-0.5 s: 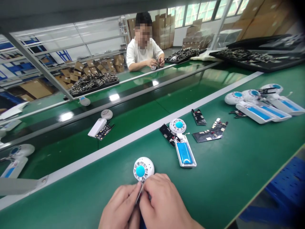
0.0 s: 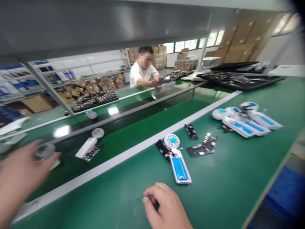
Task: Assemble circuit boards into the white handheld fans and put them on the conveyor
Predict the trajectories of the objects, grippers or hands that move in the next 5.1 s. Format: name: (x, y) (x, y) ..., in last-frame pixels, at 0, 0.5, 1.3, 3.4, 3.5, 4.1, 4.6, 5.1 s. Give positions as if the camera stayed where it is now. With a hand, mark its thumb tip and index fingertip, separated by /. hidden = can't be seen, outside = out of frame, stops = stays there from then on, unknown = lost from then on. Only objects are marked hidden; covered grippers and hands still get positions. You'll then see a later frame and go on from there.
white handheld fan with wired circuit board: (71, 191) (7, 173) (7, 173) hidden hidden hidden hidden hidden
white handheld fan with wired circuit board: (90, 145) (75, 143) (140, 210) (40, 164) stops
white handheld fan with wired circuit board: (177, 159) (177, 159) (177, 159) (177, 159) (178, 159) (167, 176) (142, 204) (138, 203)
right hand: (152, 199)/(146, 200) (151, 197)/(148, 206) (148, 191)/(142, 193) (188, 150)/(184, 148) (183, 149)/(180, 147) (170, 162)/(168, 164) (151, 182)/(150, 186) (148, 195)/(147, 202)

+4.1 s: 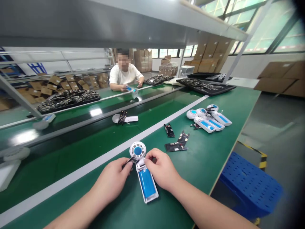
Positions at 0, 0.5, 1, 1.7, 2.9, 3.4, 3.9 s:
white handheld fan with wired circuit board: (144, 173) (117, 205) (111, 205) (119, 187) hidden hidden hidden
white handheld fan with wired circuit board: (125, 118) (125, 118) (125, 118) (125, 118) (125, 118) (87, 138) (111, 207)
left hand: (133, 161)/(135, 167) (105, 218)/(118, 192) (113, 197)/(120, 190) (115, 203)/(121, 191) unknown
right hand: (148, 160)/(146, 162) (129, 182)/(128, 186) (126, 196)/(125, 202) (126, 191)/(130, 199) (125, 188)/(121, 190) (125, 182)/(124, 189) (123, 200)/(112, 198)

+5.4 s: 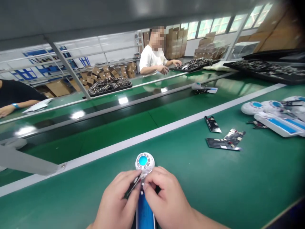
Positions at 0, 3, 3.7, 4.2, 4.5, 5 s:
white handheld fan with wired circuit board: (144, 190) (180, 143) (165, 160) (135, 165) (139, 172) (145, 174)
left hand: (138, 184)/(144, 173) (177, 146)/(170, 147) (161, 153)/(164, 160) unknown
right hand: (148, 182)/(146, 193) (182, 149)/(180, 144) (174, 163)/(168, 154) (152, 158)/(152, 156) (153, 155)/(153, 148) (157, 180)/(155, 156)

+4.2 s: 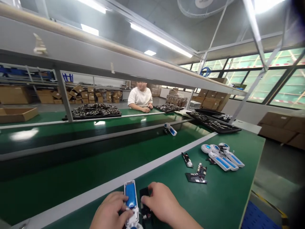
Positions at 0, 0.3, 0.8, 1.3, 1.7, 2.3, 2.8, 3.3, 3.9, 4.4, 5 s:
white handheld fan with wired circuit board: (132, 207) (136, 216) (137, 214) (139, 211) (137, 208) (140, 215) (140, 215) (139, 216) (136, 212) (136, 216) (135, 217)
right hand: (148, 196)/(147, 194) (150, 192)/(147, 185) (158, 221)/(152, 193) (147, 214)/(141, 188) (144, 210)/(141, 189) (151, 227)/(150, 191) (157, 200)/(149, 186) (147, 228)/(148, 202) (144, 226)/(149, 208) outside/(143, 214) (139, 228)/(139, 216)

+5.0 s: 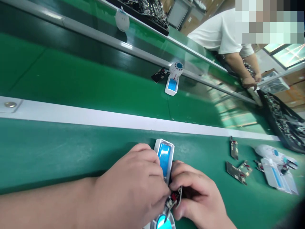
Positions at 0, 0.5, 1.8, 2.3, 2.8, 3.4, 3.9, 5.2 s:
white handheld fan with wired circuit board: (163, 186) (169, 186) (170, 202) (172, 196) (172, 190) (173, 186) stops
left hand: (172, 192)/(158, 201) (172, 192)/(160, 202) (165, 199)/(165, 217) (168, 197)/(168, 204) (164, 191)/(169, 201) (164, 194)/(164, 207) (161, 190)/(169, 198) (163, 195)/(168, 202)
right hand: (172, 217)/(171, 191) (167, 215)/(172, 193) (169, 212)/(179, 191) (170, 209)/(181, 191) (171, 211)/(182, 188) (172, 204)/(183, 184) (170, 209)/(179, 187) (171, 205)/(182, 185)

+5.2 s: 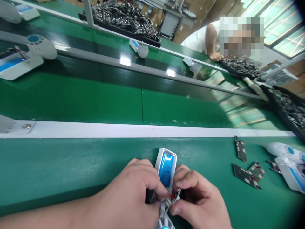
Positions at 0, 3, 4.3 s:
white handheld fan with wired circuit board: (164, 191) (40, 101) (40, 101)
white handheld fan with wired circuit board: (26, 59) hidden (158, 184)
right hand: (170, 212)/(180, 191) (158, 206)/(147, 205) outside

